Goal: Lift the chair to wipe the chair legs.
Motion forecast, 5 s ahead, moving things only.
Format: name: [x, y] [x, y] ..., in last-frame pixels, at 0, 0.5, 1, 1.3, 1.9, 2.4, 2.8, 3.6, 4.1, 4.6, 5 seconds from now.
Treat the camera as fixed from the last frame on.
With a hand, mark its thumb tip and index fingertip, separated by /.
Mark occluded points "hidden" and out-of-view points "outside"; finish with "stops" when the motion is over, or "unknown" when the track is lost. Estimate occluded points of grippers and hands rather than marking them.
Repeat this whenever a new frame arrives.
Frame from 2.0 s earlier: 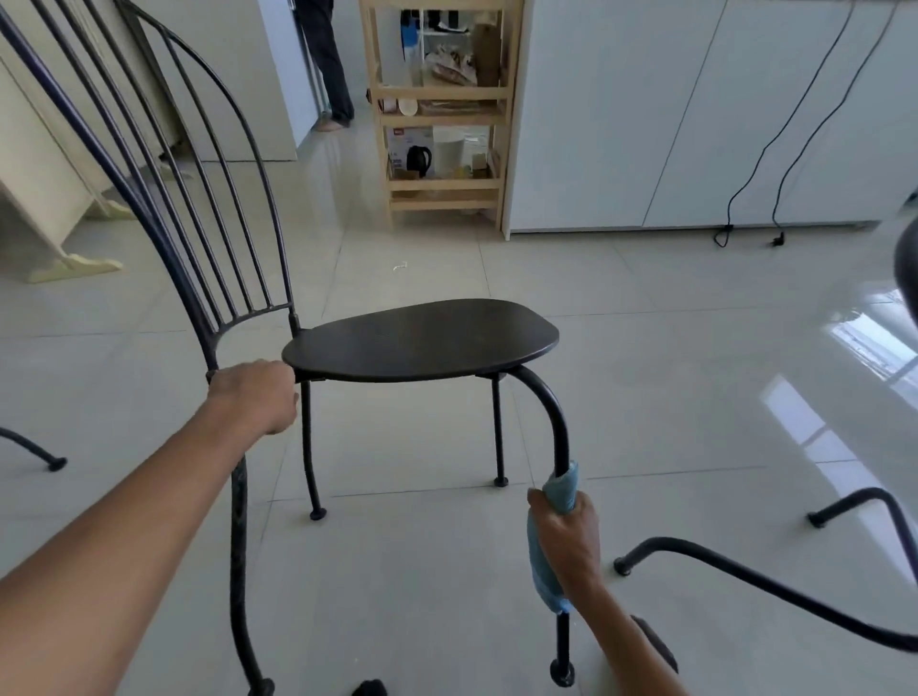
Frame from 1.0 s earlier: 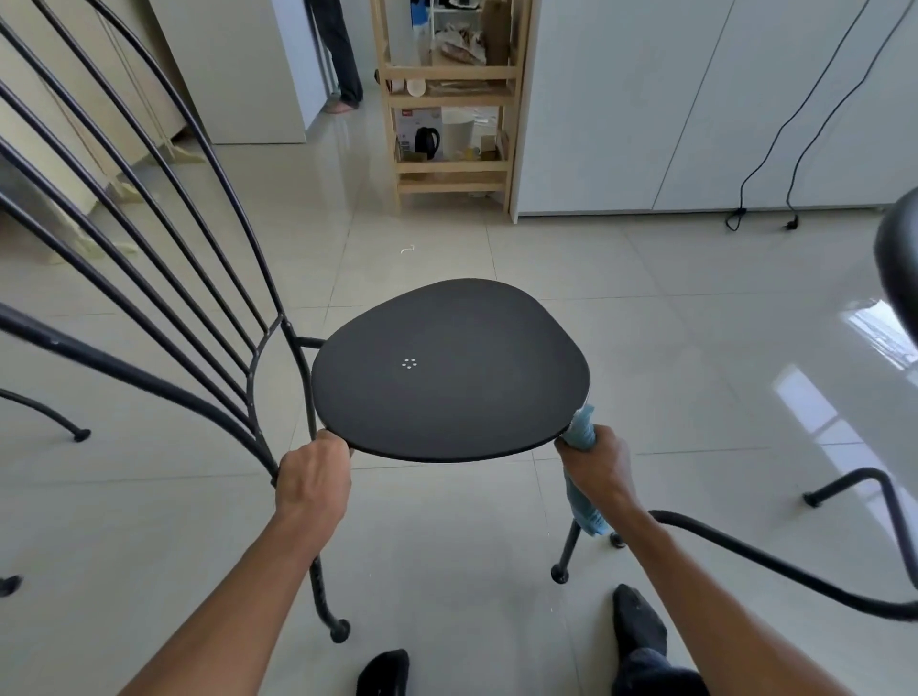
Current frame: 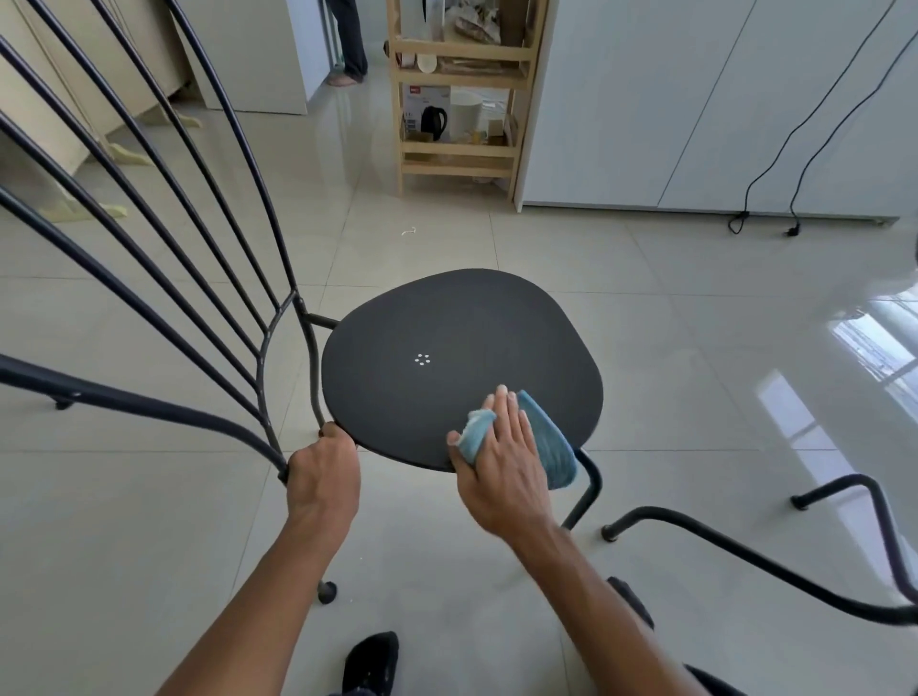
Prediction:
black metal chair: [448, 367] [447, 367] [447, 367] [438, 371] [480, 361] [500, 291] [472, 271] [446, 267] [438, 268] [446, 274] [450, 266]
light blue rag: [524, 438] [531, 434] [520, 403] [519, 407] [539, 465] [501, 498] [402, 440] [420, 448] [408, 484] [451, 587] [466, 591]
left hand: [336, 459]/[335, 449] [340, 458]/[341, 446] [342, 470]/[343, 445] [291, 464]/[264, 491] [340, 323]/[323, 409] [379, 200]/[401, 258] [353, 199]/[360, 251] [349, 237]/[350, 289] [340, 250]/[355, 313] [327, 262]/[346, 316] [304, 251]/[331, 293]
right hand: [454, 433]/[495, 394] [461, 430]/[495, 383] [465, 411]/[489, 374] [475, 424]/[495, 375] [538, 445]/[522, 453] [539, 433]/[483, 452] [373, 395]/[394, 418] [398, 419]/[402, 437] [381, 454]/[404, 466] [434, 570]/[454, 580] [445, 594]/[460, 605]

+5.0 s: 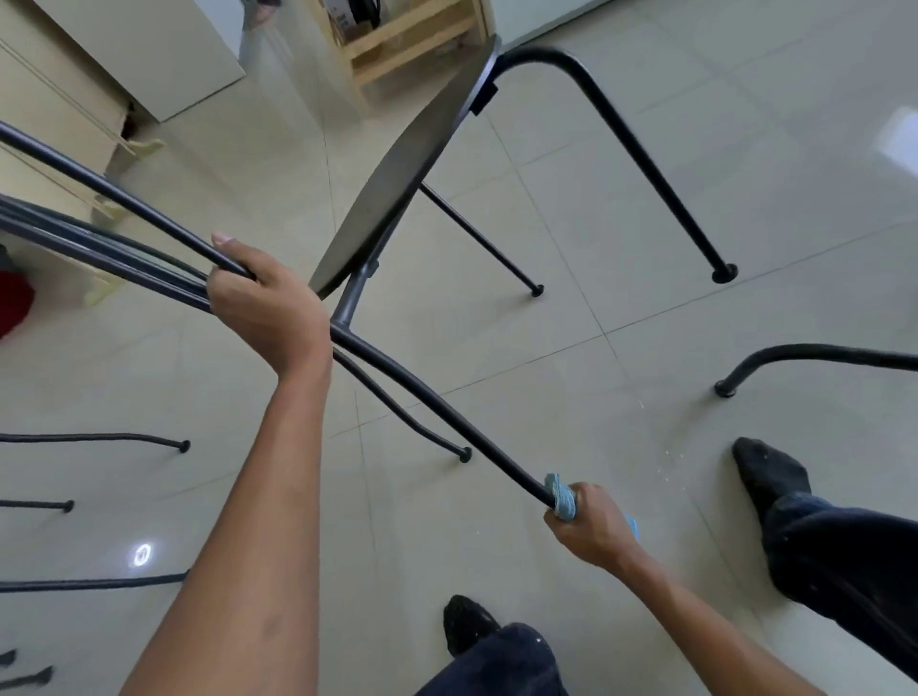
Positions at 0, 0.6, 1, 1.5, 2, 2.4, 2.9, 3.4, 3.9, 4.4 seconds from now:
black metal chair: [399, 172] [411, 167] [406, 170] [404, 175] [410, 178] [412, 182] [391, 183] [424, 202] [527, 230] [502, 217]
light blue rag: [577, 508] [589, 519] [579, 525] [575, 518] [584, 532] [579, 523] [454, 427] [444, 415] [524, 487] [499, 457]
left hand: [219, 238]/[274, 274] [235, 234]/[292, 278] [228, 235]/[284, 277] [230, 236]/[283, 280] [244, 239]/[297, 284] [257, 246]/[308, 286] [260, 243]/[300, 294] [321, 252]/[350, 328] [461, 324]/[478, 398] [419, 296]/[451, 344]
right hand: [556, 516]/[575, 524] [565, 529]/[569, 530] [538, 533]/[569, 525] [585, 524]/[586, 517] [599, 545]/[595, 538] [601, 535]/[597, 534] [444, 426]/[458, 409] [413, 412]/[458, 398] [502, 476]/[533, 470] [488, 450]/[500, 440]

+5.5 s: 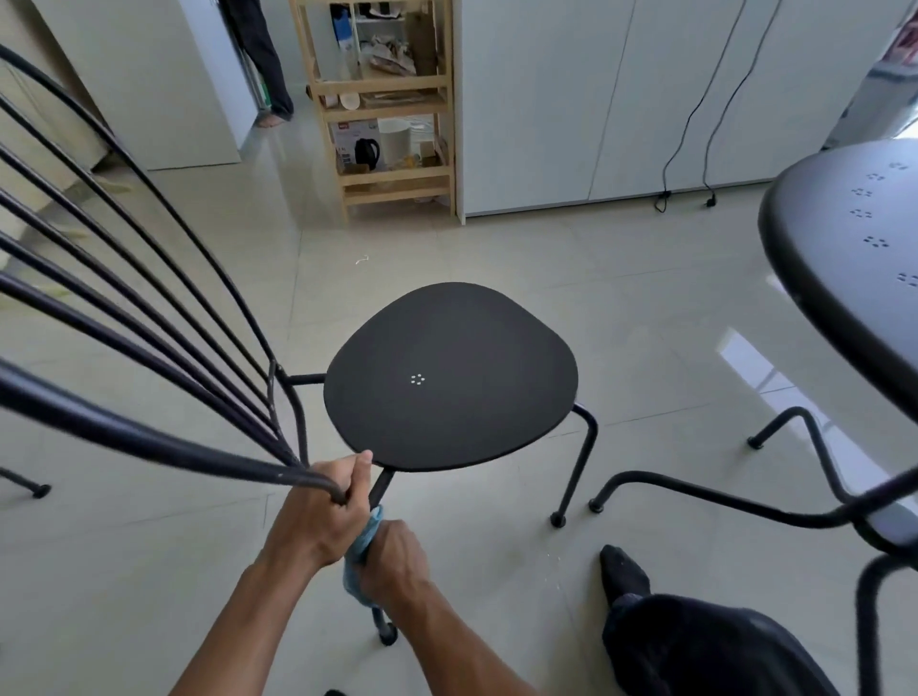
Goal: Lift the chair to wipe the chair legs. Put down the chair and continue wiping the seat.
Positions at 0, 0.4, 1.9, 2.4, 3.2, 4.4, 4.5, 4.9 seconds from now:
black metal chair: [439, 377] [409, 427] [403, 438] stops
light blue rag: [361, 557] [311, 629] [492, 452] [443, 449] [504, 390] [441, 387] [392, 396] [491, 384]
left hand: [368, 450]/[352, 494] [284, 528]/[271, 576] [306, 511]/[271, 513] [286, 502]/[269, 500] [214, 497]/[271, 466] [240, 511]/[279, 476] stops
right hand: [373, 565]/[370, 567] [329, 627]/[326, 621] [481, 493]/[467, 447] [439, 487]/[423, 447] [484, 414]/[483, 381] [419, 413]/[419, 379] [372, 426]/[369, 390] [474, 413]/[472, 379]

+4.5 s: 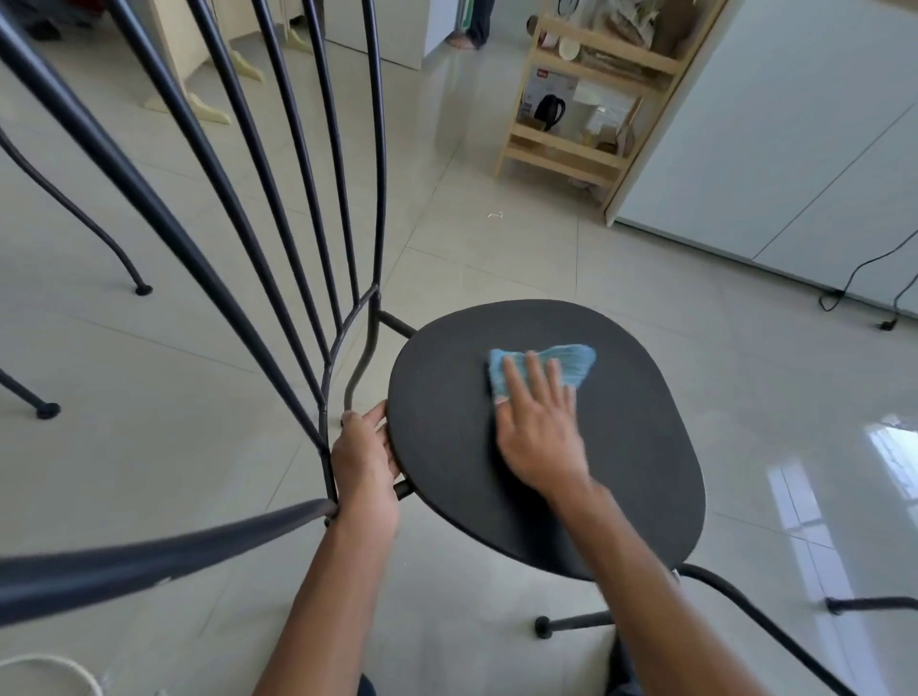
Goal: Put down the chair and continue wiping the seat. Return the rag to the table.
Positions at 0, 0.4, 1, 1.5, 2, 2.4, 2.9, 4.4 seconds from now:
light blue rag: [538, 375] [648, 416] [547, 411] [451, 324] [525, 471] outside outside outside
left hand: [352, 414]/[397, 397] [358, 416]/[397, 402] [357, 415]/[398, 401] [351, 415]/[396, 404] [404, 446]/[423, 444] outside outside outside
right hand: [504, 395]/[512, 355] [616, 437]/[622, 398] [532, 460]/[524, 411] [425, 351]/[423, 311] [513, 493]/[499, 468] outside outside outside

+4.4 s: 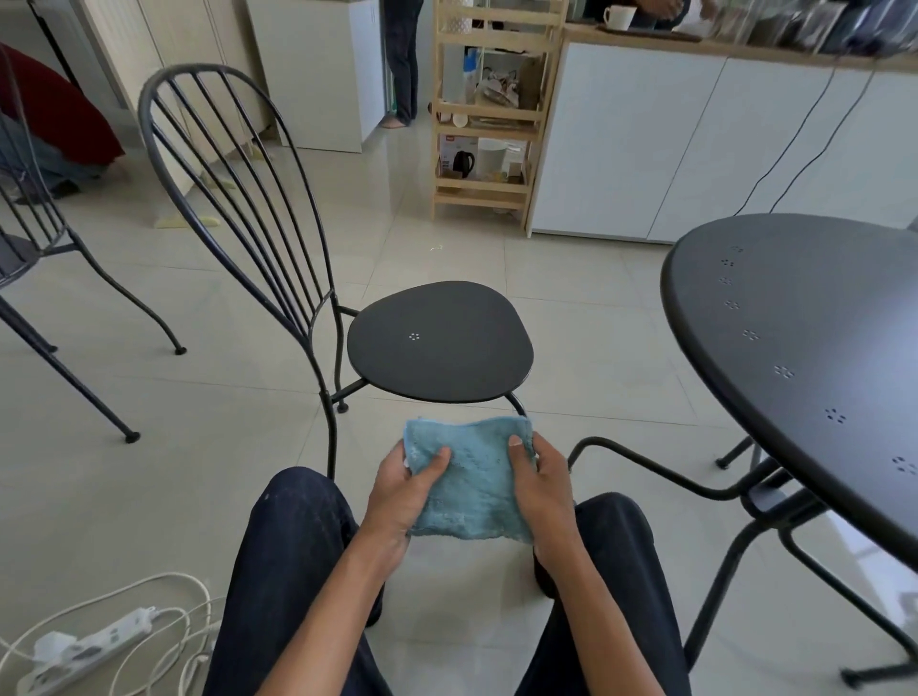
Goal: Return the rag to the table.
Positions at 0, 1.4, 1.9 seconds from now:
light blue rag: [468, 478] [791, 346] [791, 343]
left hand: [451, 447]/[446, 441] [797, 331]/[797, 294] [792, 328]/[796, 293]
right hand: [515, 436]/[498, 447] [829, 344]/[842, 311] [817, 343]/[833, 313]

